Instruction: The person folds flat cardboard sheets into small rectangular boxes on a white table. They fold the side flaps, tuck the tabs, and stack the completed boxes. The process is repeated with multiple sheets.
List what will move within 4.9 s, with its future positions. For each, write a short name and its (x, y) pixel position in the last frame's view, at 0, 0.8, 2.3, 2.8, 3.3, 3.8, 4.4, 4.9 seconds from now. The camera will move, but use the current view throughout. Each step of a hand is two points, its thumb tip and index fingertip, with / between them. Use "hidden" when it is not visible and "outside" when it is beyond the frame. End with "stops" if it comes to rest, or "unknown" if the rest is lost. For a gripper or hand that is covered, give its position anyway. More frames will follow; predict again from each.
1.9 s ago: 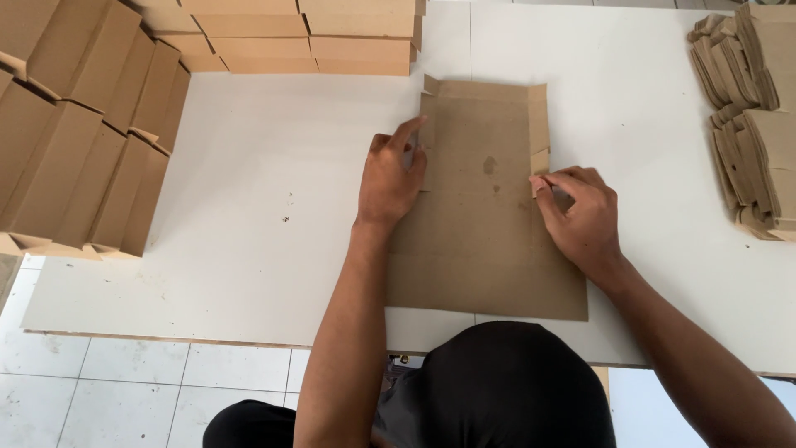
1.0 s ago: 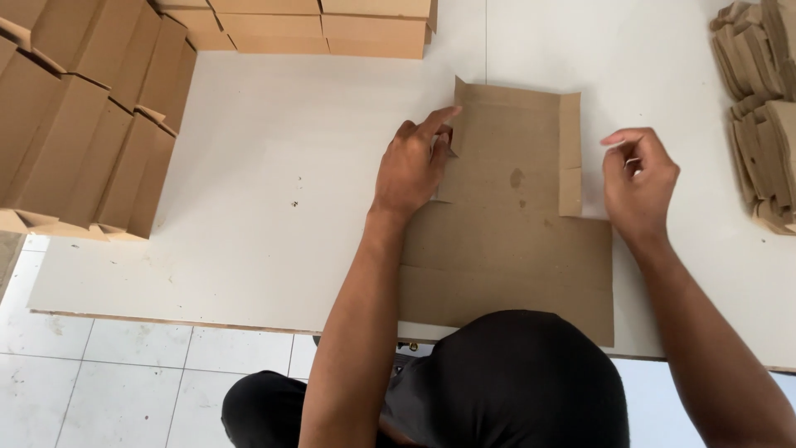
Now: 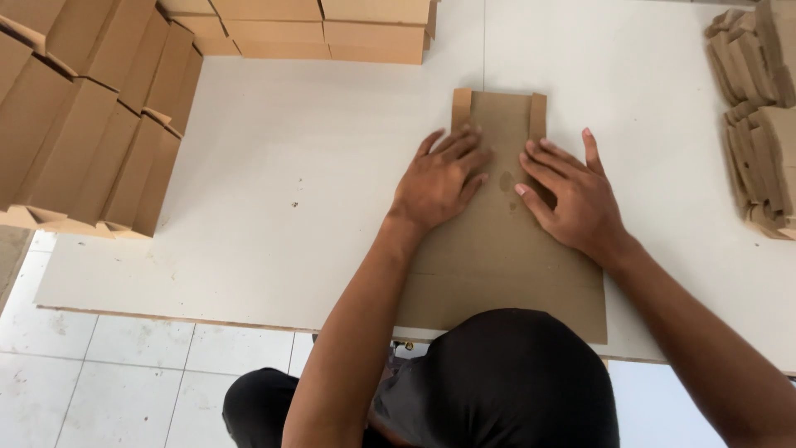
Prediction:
brown die-cut cardboard box sheet: (500, 212) (500, 214) (465, 173) stops
left hand: (486, 175)/(486, 155) (512, 221)/(513, 172) (472, 156)/(471, 119) (496, 194)/(496, 148) (496, 203)/(497, 152) (497, 203)/(497, 152) (500, 203)/(496, 153) (494, 204)/(495, 153)
right hand: (516, 190)/(521, 160) (524, 183)/(519, 157) (584, 223)/(564, 251) (582, 157)/(591, 142) (568, 170)/(576, 125) (564, 157)/(580, 121) (579, 220)/(570, 145) (552, 174)/(550, 133)

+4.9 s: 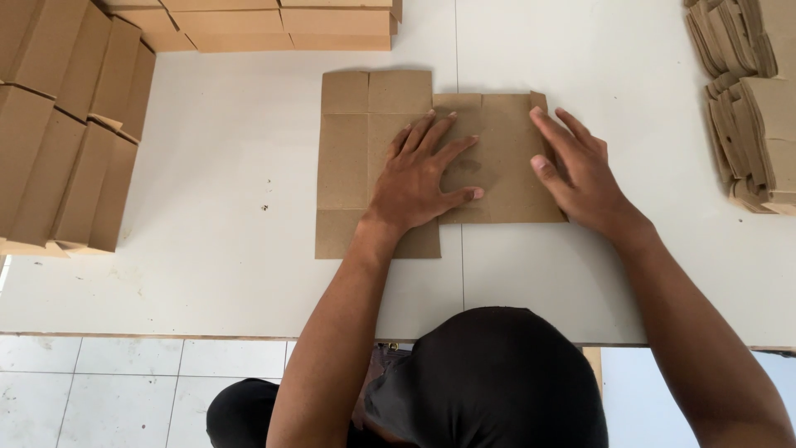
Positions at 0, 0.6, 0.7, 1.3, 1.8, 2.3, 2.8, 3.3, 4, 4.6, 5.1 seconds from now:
brown die-cut cardboard box sheet: (442, 162) (443, 161) (442, 160) (443, 162) (445, 163) (451, 161) (483, 159) (498, 158) stops
left hand: (476, 193)/(475, 139) (477, 193)/(475, 139) (479, 192)/(475, 139) (478, 193)/(476, 138) (476, 204)/(482, 148) (488, 185)/(481, 141) (495, 156)/(484, 122) (487, 150)/(479, 121) (435, 133)/(445, 99) (437, 143)/(441, 93) (439, 151)/(464, 97)
right hand: (534, 159)/(531, 116) (503, 194)/(506, 159) (502, 196)/(492, 176) (562, 151)/(562, 141) (559, 143)/(564, 83) (565, 141)/(567, 105) (527, 182)/(514, 164) (516, 194)/(516, 178) (536, 158)/(557, 131) (553, 148)/(560, 131) (543, 151)/(551, 132)

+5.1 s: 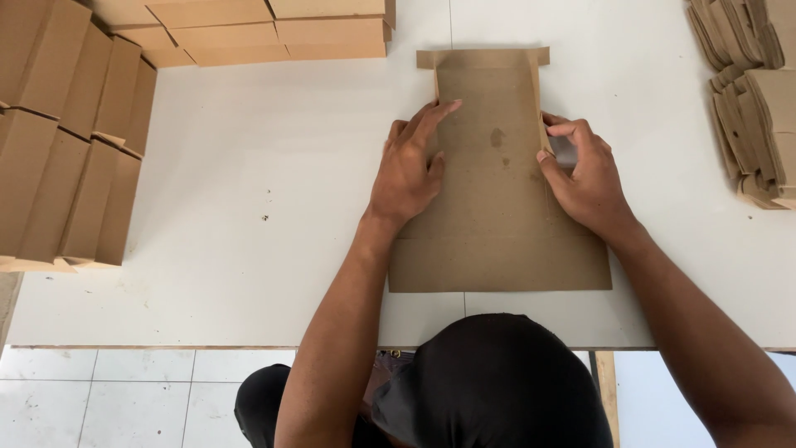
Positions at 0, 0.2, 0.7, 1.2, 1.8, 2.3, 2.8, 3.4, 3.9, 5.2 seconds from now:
brown die-cut cardboard box sheet: (494, 167) (494, 168) (497, 174) (497, 173) (492, 172) (482, 191) (488, 174) (489, 163) (494, 157) (502, 147)
left hand: (436, 158)/(458, 104) (444, 160)/(458, 103) (460, 174)/(463, 102) (461, 184)/(464, 115) (457, 179)/(451, 112) (456, 172)/(437, 148) (456, 176)/(441, 132) (440, 157)/(437, 107) (409, 140)/(406, 144) (404, 140)/(401, 142)
right hand: (541, 155)/(547, 136) (541, 159)/(549, 128) (555, 160)/(547, 114) (543, 168)/(540, 118) (531, 168)/(533, 124) (464, 206)/(453, 175) (533, 172)/(534, 126) (540, 164)/(537, 126) (539, 194)/(562, 140) (585, 150)/(597, 99)

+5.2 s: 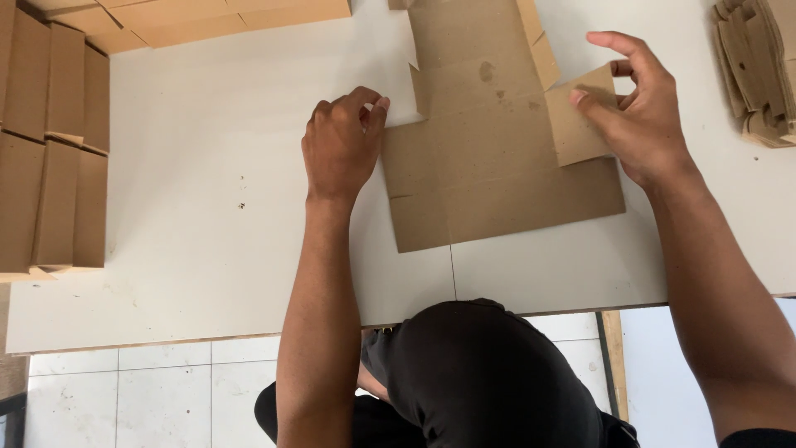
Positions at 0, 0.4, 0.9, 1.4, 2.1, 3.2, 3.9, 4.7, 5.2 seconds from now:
brown die-cut cardboard box sheet: (486, 105) (488, 103) (488, 104) (480, 105) (460, 106) (474, 114) (461, 72) (452, 88) (464, 83)
left hand: (379, 107)/(377, 109) (405, 93)/(417, 79) (412, 107)/(406, 66) (435, 130)/(432, 84) (412, 105)/(428, 89) (393, 129)/(390, 100) (385, 113)/(387, 56) (374, 74)/(368, 47) (476, 186)/(480, 116)
right hand: (577, 99)/(588, 39) (592, 76)/(599, 46) (593, 107)/(584, 37) (574, 86)/(560, 49) (590, 75)/(556, 74) (607, 86)/(571, 118) (583, 85)/(576, 68) (502, 151)/(489, 122) (494, 164)/(488, 129)

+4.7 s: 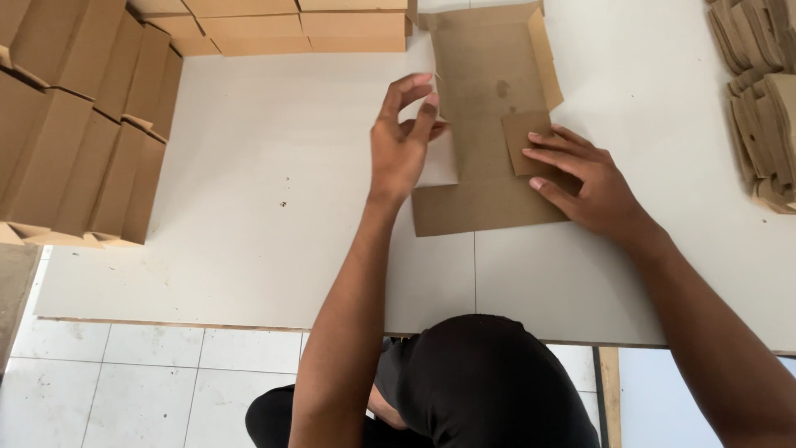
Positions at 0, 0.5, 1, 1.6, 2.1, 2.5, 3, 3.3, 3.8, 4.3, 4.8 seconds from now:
brown die-cut cardboard box sheet: (498, 119) (506, 117) (521, 121) (507, 116) stops
left hand: (431, 98)/(428, 75) (507, 210)/(517, 147) (516, 170)/(548, 146) (454, 153)/(464, 144) (441, 136)/(449, 134) (411, 102)/(423, 86) (484, 176)/(486, 142) (483, 178)/(487, 142) (496, 186)/(523, 163) (451, 209)/(446, 161) (449, 208)/(442, 160)
right hand: (535, 181)/(526, 154) (524, 192)/(520, 161) (569, 169)/(551, 135) (532, 218)/(521, 170) (535, 190)/(532, 179) (537, 157)/(539, 124) (497, 205)/(477, 174) (520, 214)/(499, 178) (589, 218)/(577, 177) (544, 217)/(550, 174) (518, 214)/(500, 172)

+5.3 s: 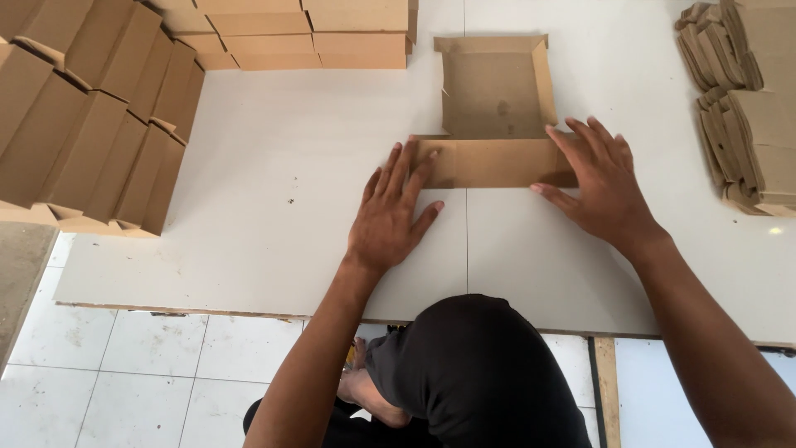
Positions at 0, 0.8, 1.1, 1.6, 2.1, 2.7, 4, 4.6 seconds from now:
brown die-cut cardboard box sheet: (499, 129) (496, 139) (495, 165) (496, 162) (505, 157) (505, 162) (490, 188) (480, 194)
left hand: (441, 203)/(434, 154) (437, 215)/(439, 193) (436, 212)/(428, 198) (428, 202)/(423, 160) (477, 167)/(463, 126) (484, 181)/(487, 169) (451, 146)/(461, 124) (473, 150)/(477, 127)
right hand: (536, 186)/(550, 132) (494, 174)/(494, 153) (466, 181)/(459, 151) (511, 158)/(511, 132) (497, 167)/(502, 128) (483, 184)/(484, 167) (508, 148)/(519, 141) (507, 152)/(507, 137)

